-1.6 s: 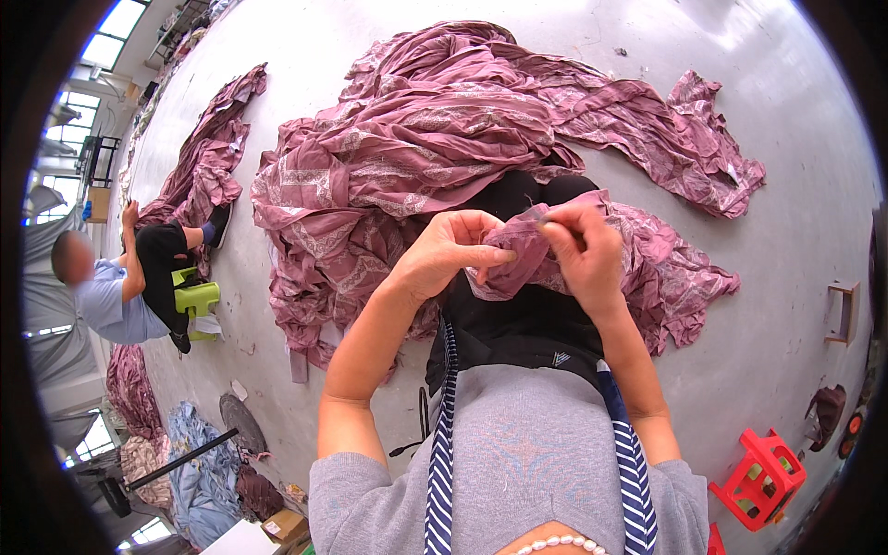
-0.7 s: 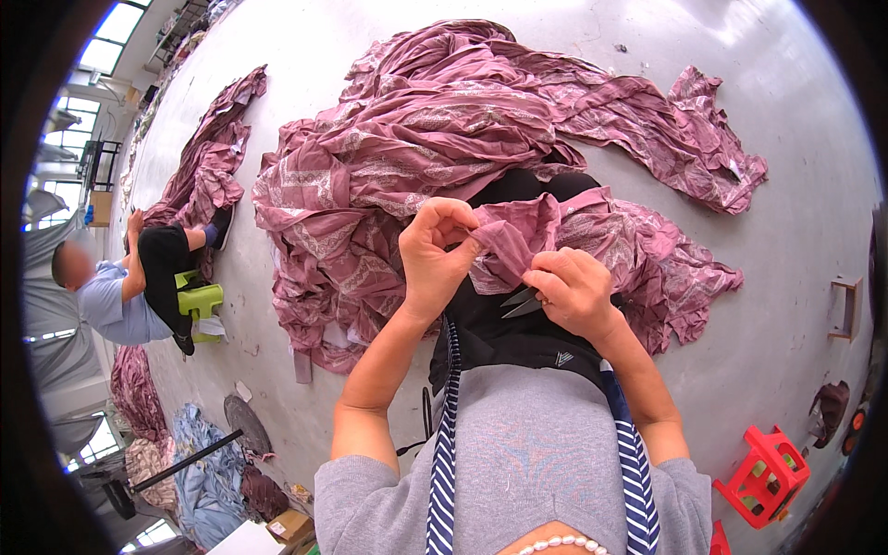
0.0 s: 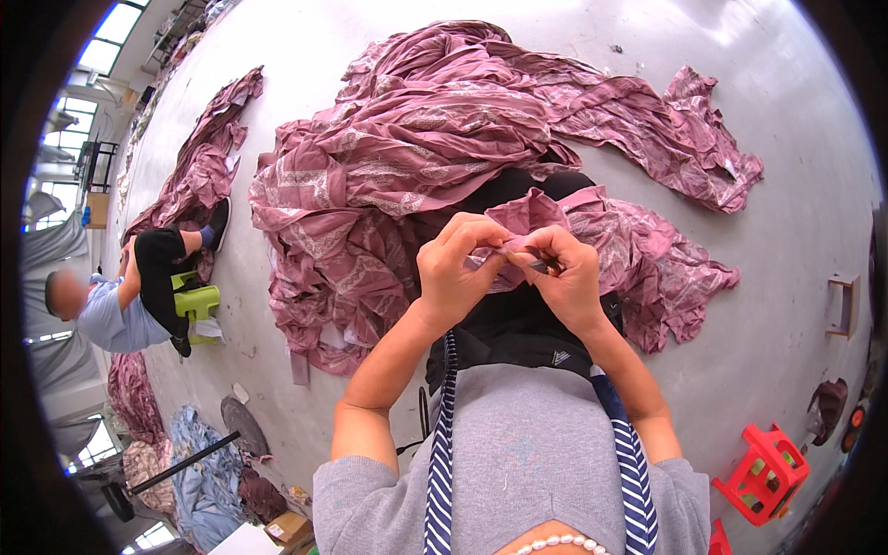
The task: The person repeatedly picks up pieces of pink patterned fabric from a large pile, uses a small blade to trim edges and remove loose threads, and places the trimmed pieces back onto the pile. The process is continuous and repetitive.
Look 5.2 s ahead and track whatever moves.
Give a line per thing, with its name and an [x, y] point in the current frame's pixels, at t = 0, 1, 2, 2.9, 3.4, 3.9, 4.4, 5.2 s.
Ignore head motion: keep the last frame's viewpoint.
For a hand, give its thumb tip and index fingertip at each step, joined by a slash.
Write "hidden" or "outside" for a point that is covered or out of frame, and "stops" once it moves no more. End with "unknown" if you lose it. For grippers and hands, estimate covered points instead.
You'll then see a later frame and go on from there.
pink patterned garment: [530, 226] [531, 228] [525, 227] [530, 260] [464, 284] [454, 282] [462, 283] [484, 279]
small dark thread snips: [541, 262] [535, 249] [525, 251] [550, 178] hidden hidden hidden hidden
left hand: [502, 248]/[497, 231] [497, 246]/[499, 232] [486, 245]/[488, 231] [488, 276]/[483, 277] [457, 291]/[445, 292] [454, 289]/[441, 287] [455, 290]/[443, 288] [468, 282]/[458, 280]
right hand: [515, 261]/[519, 248] [535, 258]/[550, 240] [524, 266]/[546, 244] [536, 176]/[540, 169] [476, 169]/[483, 162] [469, 181]/[480, 168] [468, 180]/[479, 164] [489, 169]/[494, 157]

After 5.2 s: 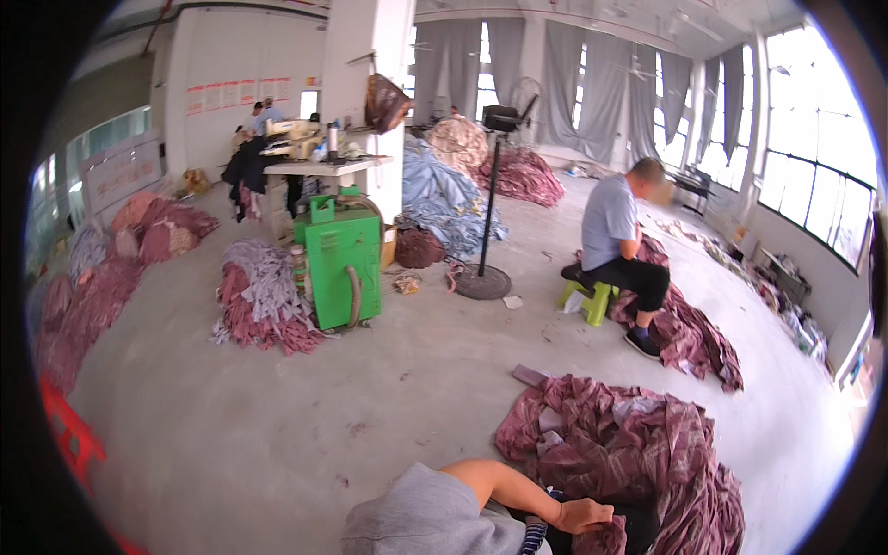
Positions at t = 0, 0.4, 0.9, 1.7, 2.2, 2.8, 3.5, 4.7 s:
pink patterned garment: [602, 538] outside outside [669, 523] outside outside outside outside
left hand: [604, 529]/[610, 522] [595, 525]/[602, 521] [611, 502]/[613, 495] [701, 410]/[701, 414] [663, 436]/[676, 431] outside outside [620, 504]/[627, 504]
right hand: [653, 552]/outside outside outside outside [581, 490]/[584, 494] outside outside outside

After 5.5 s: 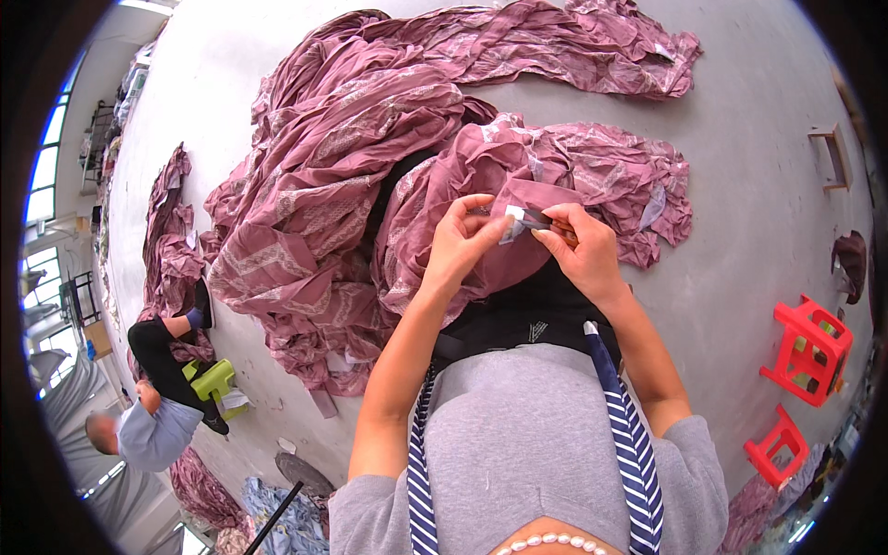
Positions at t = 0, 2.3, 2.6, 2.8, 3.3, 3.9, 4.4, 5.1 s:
pink patterned garment: [465, 201] [478, 215] [474, 208] [478, 205] [479, 207] [490, 186] stops
small dark thread snips: [538, 221] [607, 203] [548, 177] [543, 189] [532, 218] [515, 264] [560, 214] [587, 226]
left hand: [495, 213]/[489, 199] [487, 272]/[502, 248] [477, 276]/[491, 260] [459, 274]/[468, 259] [469, 279]/[480, 268] [530, 209]/[527, 210] stops
right hand: [538, 233]/[551, 214] [588, 201]/[587, 204] [544, 184]/[549, 173] [641, 192]/[639, 198] [666, 281]/[672, 274] [514, 253]/[521, 235] [557, 221]/[572, 213] [595, 202]/[592, 202]

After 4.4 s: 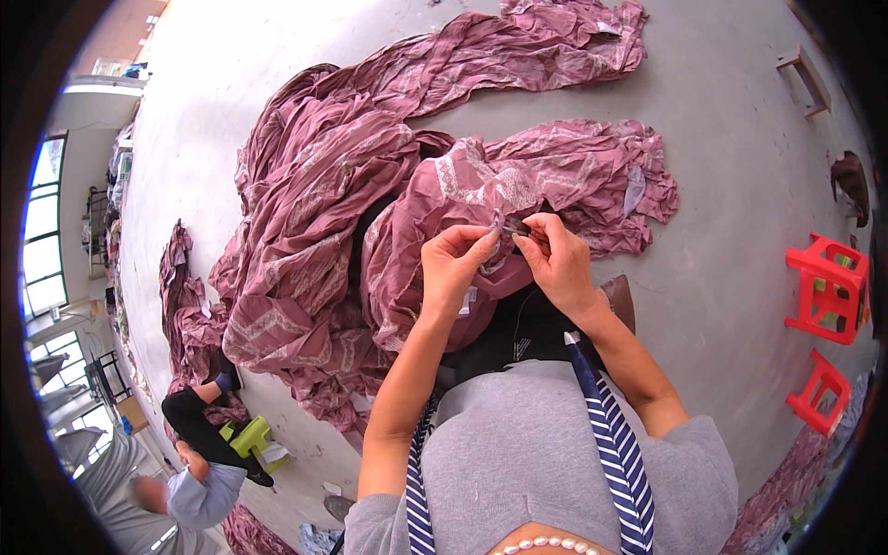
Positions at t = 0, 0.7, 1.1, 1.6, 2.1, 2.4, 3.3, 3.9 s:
pink patterned garment: [441, 222] [443, 222] [441, 223] [438, 227] [389, 264] [393, 247] [415, 271] [419, 279]
small dark thread snips: [519, 230] [551, 234] [522, 248] [526, 234] [485, 219] [400, 298] [532, 195] [514, 202]
left hand: [492, 237]/[491, 233] [484, 236]/[483, 236] [474, 234]/[475, 231] [481, 235]/[481, 232] [255, 368]/[252, 357] [263, 333]/[257, 329] [463, 269]/[457, 265] [465, 234]/[461, 228]
right hand: [516, 238]/[530, 225] [553, 209]/[552, 209] [509, 255]/[523, 236] [516, 244]/[526, 233] [490, 229]/[486, 208] [414, 292]/[409, 280] [507, 202]/[511, 194] [490, 217]/[488, 200]

